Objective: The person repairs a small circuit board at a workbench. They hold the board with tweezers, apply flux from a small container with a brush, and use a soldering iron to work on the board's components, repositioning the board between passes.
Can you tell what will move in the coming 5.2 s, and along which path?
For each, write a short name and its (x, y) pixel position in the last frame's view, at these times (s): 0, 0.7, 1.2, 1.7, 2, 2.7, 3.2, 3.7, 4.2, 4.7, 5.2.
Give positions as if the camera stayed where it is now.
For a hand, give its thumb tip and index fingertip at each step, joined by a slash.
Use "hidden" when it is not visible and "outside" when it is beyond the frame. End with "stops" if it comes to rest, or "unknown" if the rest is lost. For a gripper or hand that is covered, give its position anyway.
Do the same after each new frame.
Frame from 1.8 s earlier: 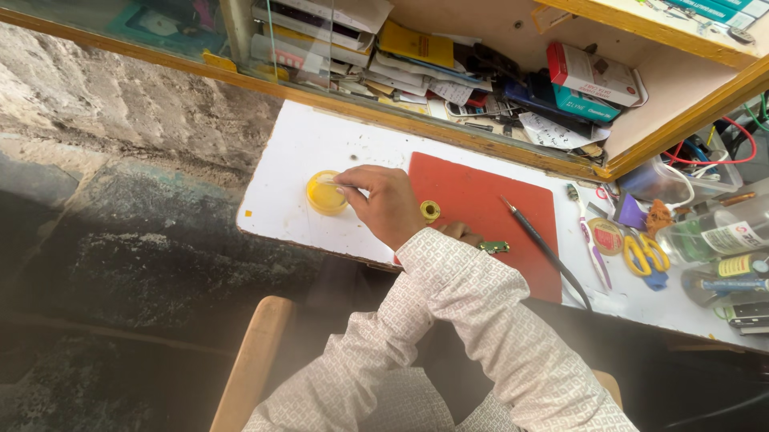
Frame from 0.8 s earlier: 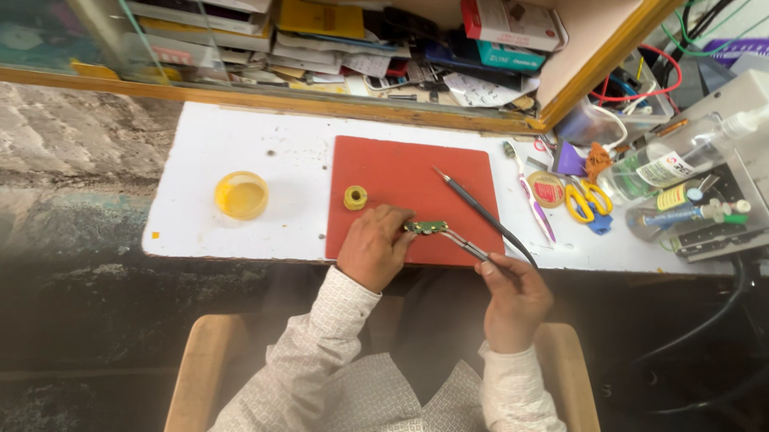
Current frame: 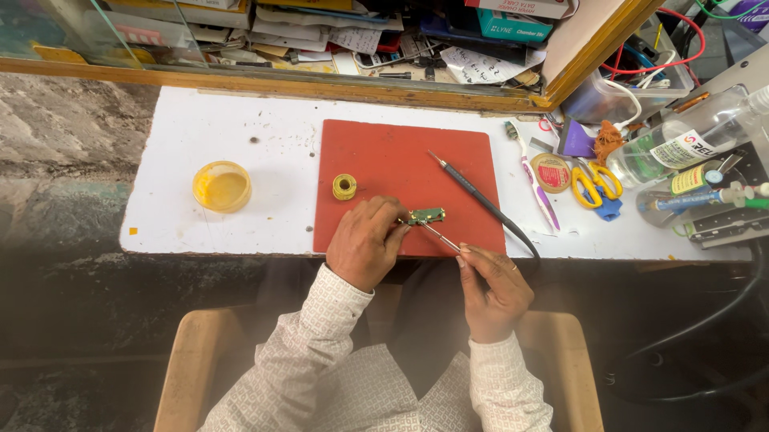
curved metal tweezers: (451, 244) (452, 246) (458, 246) (457, 247) (458, 247) (459, 248) (473, 250) (451, 239) stops
right hand: (462, 256)/(465, 249) (464, 259)/(467, 253) (469, 258)/(473, 251) (469, 261)/(472, 253) (469, 259)/(474, 252) (470, 261)/(474, 254) (485, 268)/(494, 258) (464, 253)/(469, 247) (455, 247)/(460, 240) stops

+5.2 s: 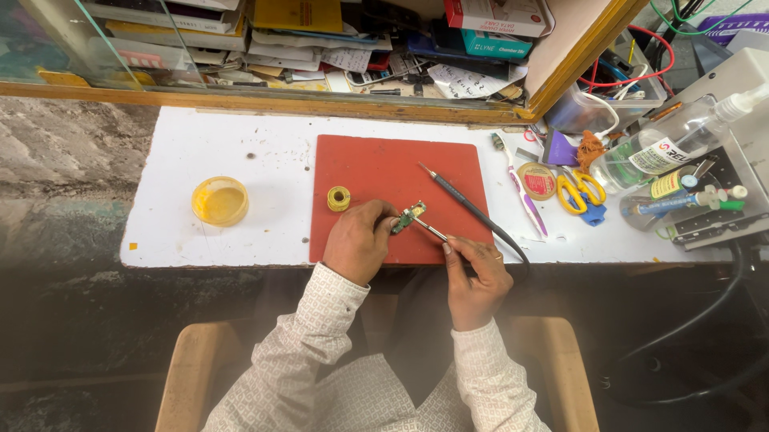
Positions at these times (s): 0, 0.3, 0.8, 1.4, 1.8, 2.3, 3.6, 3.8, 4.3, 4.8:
curved metal tweezers: (440, 235) (440, 234) (462, 209) (343, 209) (272, 173) (355, 214) hidden hidden hidden hidden
black corded soldering iron: (458, 197) (458, 197) (458, 197) (458, 197) (458, 197) (458, 195) (460, 245) (476, 248) (500, 269) (508, 258)
left hand: (392, 220)/(389, 217) (393, 219)/(389, 216) (397, 208)/(393, 206) (346, 213)/(358, 224) (280, 185)/(284, 195) (338, 237)/(356, 216) (459, 255)/(460, 253) (474, 271)/(475, 268) (467, 295)/(461, 297) (405, 239)/(390, 221)
right hand: (448, 246)/(452, 239) (449, 243)/(453, 237) (475, 224)/(484, 213) (354, 242)/(353, 216) (499, 231)/(507, 219) (458, 210)/(468, 200) (451, 310)/(472, 310) (423, 342)/(446, 313) (554, 318)/(516, 276) (527, 270)/(511, 255)

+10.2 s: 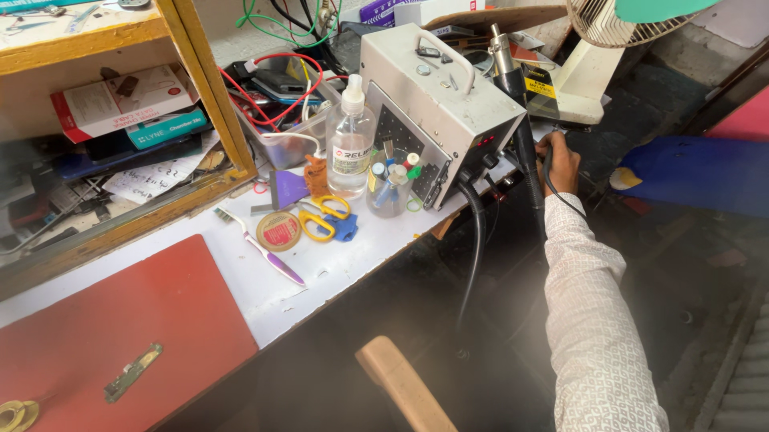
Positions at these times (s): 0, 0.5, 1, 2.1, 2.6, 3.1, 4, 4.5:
curved metal tweezers: hidden hidden hidden (106, 395) (120, 405) stops
black corded soldering iron: (547, 162) hidden hidden (246, 320) (239, 326) (240, 326) (239, 328) hidden
right hand: (527, 147)/(541, 134) (572, 124)/(574, 118) unknown

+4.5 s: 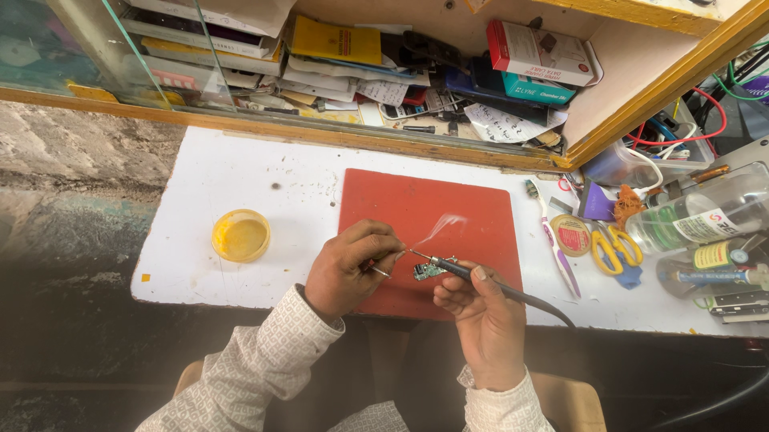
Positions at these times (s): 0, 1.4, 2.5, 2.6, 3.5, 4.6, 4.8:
curved metal tweezers: (377, 269) (336, 268) (357, 254) (353, 257) (382, 262) (383, 267) (384, 268)
black corded soldering iron: hidden (529, 313) (521, 323) (520, 322) (498, 320) (473, 322) (473, 322)
left hand: (399, 254)/(398, 246) (418, 286)/(412, 265) (376, 257)/(379, 249) (377, 266)/(377, 257) (406, 273)/(408, 262) (407, 276)/(410, 269) (408, 277)/(411, 270)

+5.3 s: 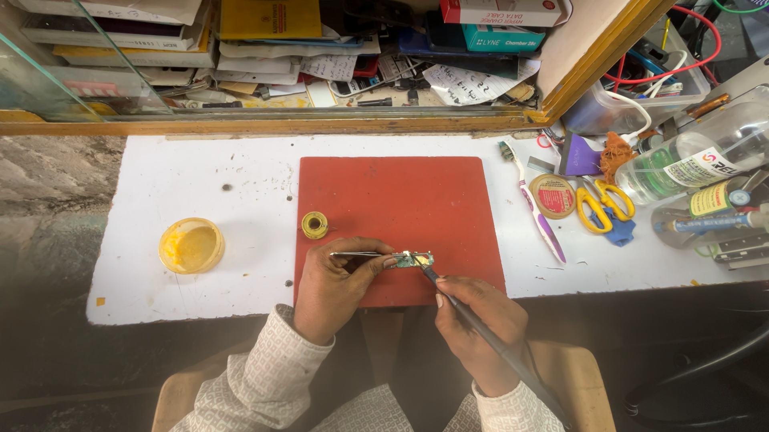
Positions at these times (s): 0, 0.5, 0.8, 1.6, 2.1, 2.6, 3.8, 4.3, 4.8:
curved metal tweezers: (363, 254) (364, 253) (363, 252) (364, 252) (365, 252) (365, 252) (366, 252) (365, 251) (346, 242)
black corded soldering iron: (454, 300) (454, 301) (455, 301) (456, 301) (457, 302) (456, 302) (456, 301) (449, 317) (472, 304)
left hand: (388, 259)/(393, 253) (388, 259)/(393, 253) (388, 257)/(393, 252) (389, 258)/(394, 252) (389, 258)/(393, 252) (389, 260)/(394, 252) (390, 257)/(395, 252) (390, 258)/(394, 252) (374, 246)/(369, 241)
right hand: (441, 295)/(446, 280) (440, 294)/(444, 281) (441, 294)/(444, 281) (442, 294)/(444, 281) (447, 297)/(450, 283) (445, 299)/(447, 284) (445, 298)/(447, 283) (435, 307)/(439, 292) (461, 303)/(464, 288)

